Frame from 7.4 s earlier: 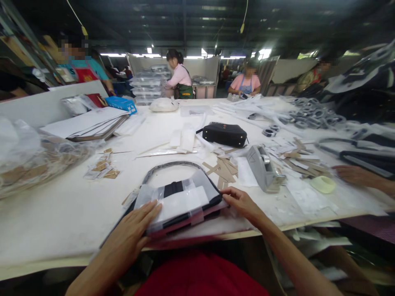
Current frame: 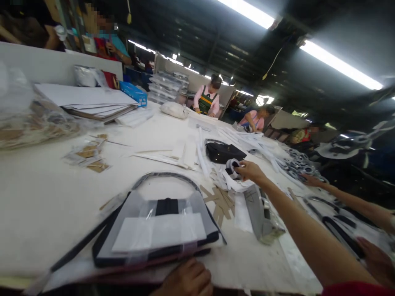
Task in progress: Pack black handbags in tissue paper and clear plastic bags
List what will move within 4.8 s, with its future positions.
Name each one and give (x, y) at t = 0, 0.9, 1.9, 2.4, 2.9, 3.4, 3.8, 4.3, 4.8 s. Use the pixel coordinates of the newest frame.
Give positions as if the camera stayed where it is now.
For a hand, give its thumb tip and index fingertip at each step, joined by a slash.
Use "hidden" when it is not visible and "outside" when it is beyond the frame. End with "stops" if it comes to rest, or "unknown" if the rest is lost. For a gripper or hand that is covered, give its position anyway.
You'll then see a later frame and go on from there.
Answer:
black handbag wrapped in tissue and foam: (159, 228) (159, 228) (159, 228) (154, 252) (144, 255) (156, 245) (154, 243) (158, 235) (168, 235)
coiled strap in white wrapping: (233, 169) (147, 189) (158, 188) (149, 193) (142, 194) stops
thin brown cardboard strip: hidden hidden hidden hidden hidden (206, 193) (206, 191) (203, 196) (202, 175)
left hand: (211, 288)/(205, 291) (122, 187)/(128, 182) (137, 185)/(145, 177) (135, 192)/(133, 186) (143, 184)/(140, 184) (143, 184)/(146, 181) (144, 184)/(146, 181) (141, 184)/(142, 177) (139, 187)/(139, 184)
right hand: (234, 170)/(234, 168) (151, 184)/(139, 185) (160, 181)/(163, 178) (148, 186)/(149, 180) (145, 185)/(146, 179) (216, 208)/(214, 201) (211, 201)/(209, 202) (208, 196)/(205, 197) (192, 178)/(196, 180)

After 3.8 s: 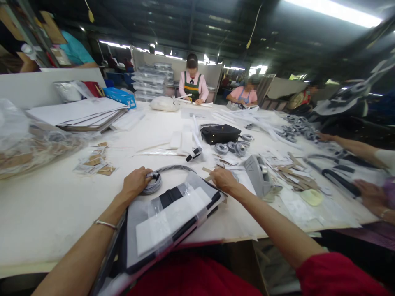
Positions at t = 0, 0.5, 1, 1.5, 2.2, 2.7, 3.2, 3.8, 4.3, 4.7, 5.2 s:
black handbag wrapped in tissue and foam: (172, 220) (173, 213) (181, 212) (180, 217) (183, 219) (173, 222) stops
thin brown cardboard strip: (207, 170) (206, 175) (197, 155) (153, 183) (150, 177) (142, 174) (152, 180) (173, 202) (184, 207) (192, 211) (231, 167)
left hand: (151, 176)/(152, 173) (148, 176)/(148, 171) (147, 179)/(146, 177) (147, 178)/(146, 176) (144, 180)/(145, 176) (144, 178)/(153, 179) (148, 194)/(155, 195) (170, 206)/(177, 199) (195, 207)/(184, 214) (192, 205)/(187, 214) (159, 189)/(157, 198)
right hand: (214, 177)/(212, 178) (210, 174)/(208, 176) (189, 159)/(194, 161) (150, 185)/(153, 186) (146, 183)/(152, 182) (142, 178)/(146, 177) (145, 192)/(149, 181) (177, 205)/(175, 194) (189, 210)/(190, 215) (193, 211)/(188, 208) (224, 168)/(225, 163)

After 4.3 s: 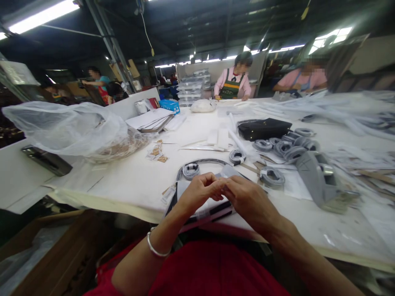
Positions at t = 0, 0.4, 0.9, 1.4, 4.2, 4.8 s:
black handbag wrapped in tissue and foam: (209, 207) (209, 207) (209, 207) (209, 207) (219, 183) (210, 183)
thin brown cardboard strip: (218, 182) (224, 187) (268, 157) (206, 172) hidden hidden
left hand: (226, 181)/(218, 189) (225, 181)/(220, 191) (199, 168)/(197, 175) (201, 172)/(198, 177) (186, 158)/(182, 163) (186, 156)/(187, 159)
right hand: (223, 188)/(223, 192) (226, 190)/(222, 187) (260, 158)/(262, 154) (213, 172)/(208, 169) (185, 166)/(181, 164) (188, 162)/(187, 163)

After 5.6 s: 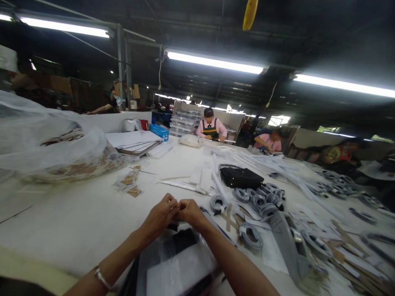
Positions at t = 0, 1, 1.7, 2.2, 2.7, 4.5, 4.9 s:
black handbag wrapped in tissue and foam: (176, 265) (185, 270) (187, 271) (191, 271) (181, 275) (191, 272) (190, 275)
coiled strap in white wrapping: (173, 222) (170, 227) (164, 222) (164, 224) (159, 220) (161, 221) (161, 223)
left hand: (178, 206)/(177, 211) (172, 219)/(171, 217) (168, 205)/(165, 210) (165, 209)/(161, 208) (161, 208)/(158, 212) (160, 211)/(158, 215) (160, 210)/(157, 212)
right hand: (170, 215)/(177, 212) (176, 212)/(171, 215) (165, 214)/(163, 213) (166, 210)/(167, 212) (281, 230)/(281, 230) (171, 216)/(172, 214) (157, 209)/(160, 202)

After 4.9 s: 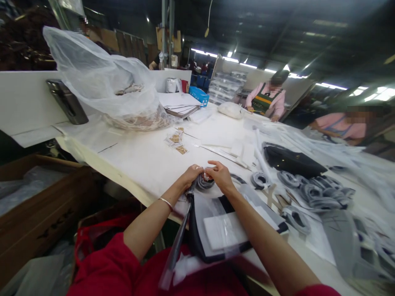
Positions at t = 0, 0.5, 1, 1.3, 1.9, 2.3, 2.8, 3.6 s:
black handbag wrapped in tissue and foam: (230, 224) (229, 227) (230, 226) (229, 224) (237, 208) (237, 208) (235, 208) (228, 199)
coiled strap in white wrapping: (206, 180) (206, 181) (206, 181) (206, 181) (221, 173) (221, 173) (221, 173) (227, 168)
left hand: (207, 170)/(203, 171) (206, 171)/(203, 170) (205, 171)/(203, 171) (207, 170)/(204, 171) (192, 165)/(191, 164) (187, 194)/(185, 190) (204, 225)/(210, 198) (207, 203)/(215, 188)
right hand: (206, 169)/(207, 163) (206, 172)/(208, 168) (207, 172)/(211, 163) (205, 172)/(206, 170) (236, 167)/(240, 160) (295, 225)/(289, 220) (289, 243)/(287, 218) (268, 236)/(277, 215)

